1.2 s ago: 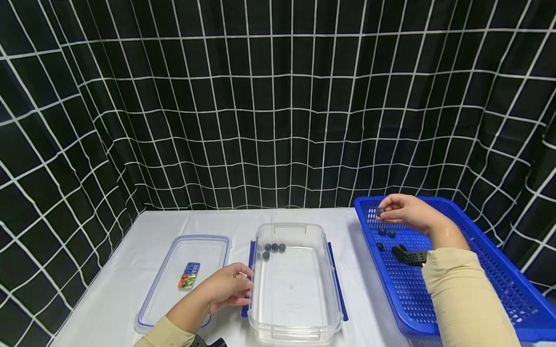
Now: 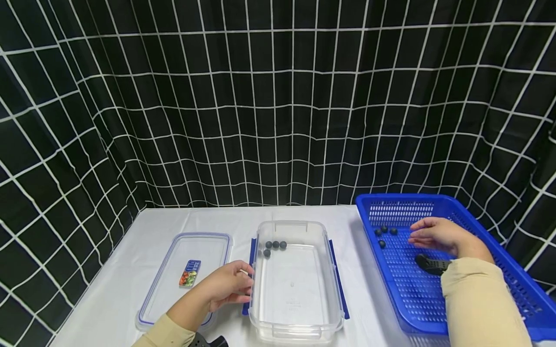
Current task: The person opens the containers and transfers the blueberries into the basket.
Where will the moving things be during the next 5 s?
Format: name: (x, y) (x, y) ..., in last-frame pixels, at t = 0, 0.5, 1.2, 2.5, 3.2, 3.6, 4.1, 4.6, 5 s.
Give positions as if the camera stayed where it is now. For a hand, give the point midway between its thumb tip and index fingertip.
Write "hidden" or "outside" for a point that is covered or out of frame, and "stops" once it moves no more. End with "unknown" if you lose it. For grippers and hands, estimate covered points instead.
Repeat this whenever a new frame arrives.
dark blueberry: (267, 254) (267, 254) (267, 254) (267, 254) (267, 251) (264, 250) (277, 226) (334, 200) (390, 205)
right hand: (411, 226) (401, 206) (330, 201) (285, 243) (282, 245) (279, 244) (291, 223) (341, 200) (394, 204)

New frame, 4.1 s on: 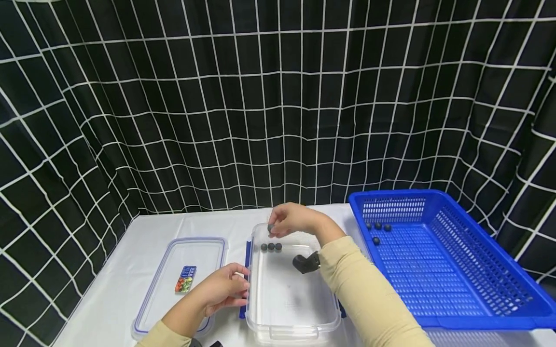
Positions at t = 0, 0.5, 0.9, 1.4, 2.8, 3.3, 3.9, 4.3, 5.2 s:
dark blueberry: (270, 227) (326, 199) (382, 202) (400, 220) (394, 224) stops
dark blueberry: (278, 247) (278, 247) (278, 247) (278, 247) (278, 247) (278, 247) (278, 247) (278, 247) (271, 260)
right hand: (285, 224) (334, 199) (386, 201) (404, 214) (390, 189) (332, 197) (297, 215) (286, 227) (288, 247)

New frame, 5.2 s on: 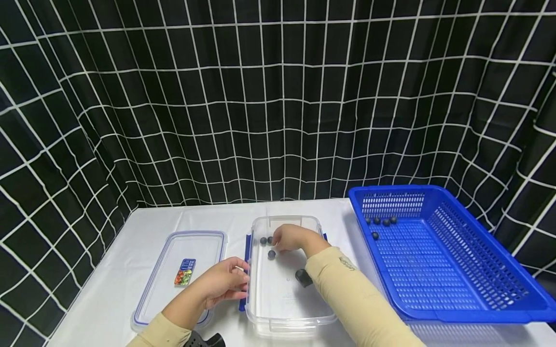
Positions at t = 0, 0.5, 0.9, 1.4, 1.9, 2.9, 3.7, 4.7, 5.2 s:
dark blueberry: (271, 254) (269, 264) (265, 261) (266, 247) (278, 218) (383, 198) (420, 219) (398, 220) (398, 220)
right hand: (288, 241) (282, 255) (280, 255) (281, 242) (290, 216) (386, 196) (422, 215) (402, 188) (350, 181)

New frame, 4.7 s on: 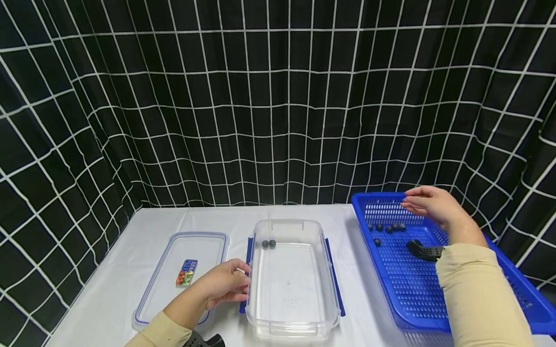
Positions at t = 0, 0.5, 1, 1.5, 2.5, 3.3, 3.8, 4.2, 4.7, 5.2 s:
dark blueberry: (272, 244) (272, 244) (272, 244) (272, 244) (272, 244) (270, 254) (262, 250) (262, 237) (279, 213) (348, 189)
right hand: (405, 194) (353, 186) (313, 196) (286, 210) (283, 237) (285, 249) (276, 246) (274, 231) (292, 211) (355, 187)

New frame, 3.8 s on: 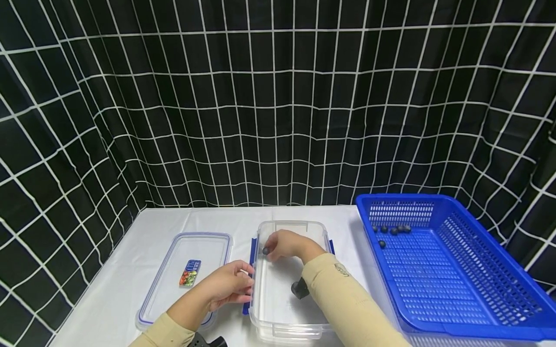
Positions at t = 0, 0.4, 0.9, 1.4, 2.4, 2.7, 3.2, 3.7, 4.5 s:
dark blueberry: (266, 251) (266, 238) (283, 214) (353, 190) (429, 219) (433, 222) (415, 229) stops
right hand: (280, 247) (278, 232) (296, 212) (359, 188) (426, 216) (430, 219) (432, 218) (418, 195) (339, 187)

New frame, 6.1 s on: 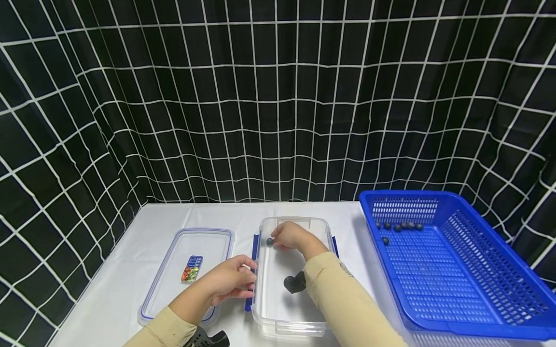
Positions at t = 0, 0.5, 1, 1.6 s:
dark blueberry: (270, 241) (270, 240) (267, 235) (312, 197)
right hand: (286, 234) (282, 236) (281, 231) (317, 197)

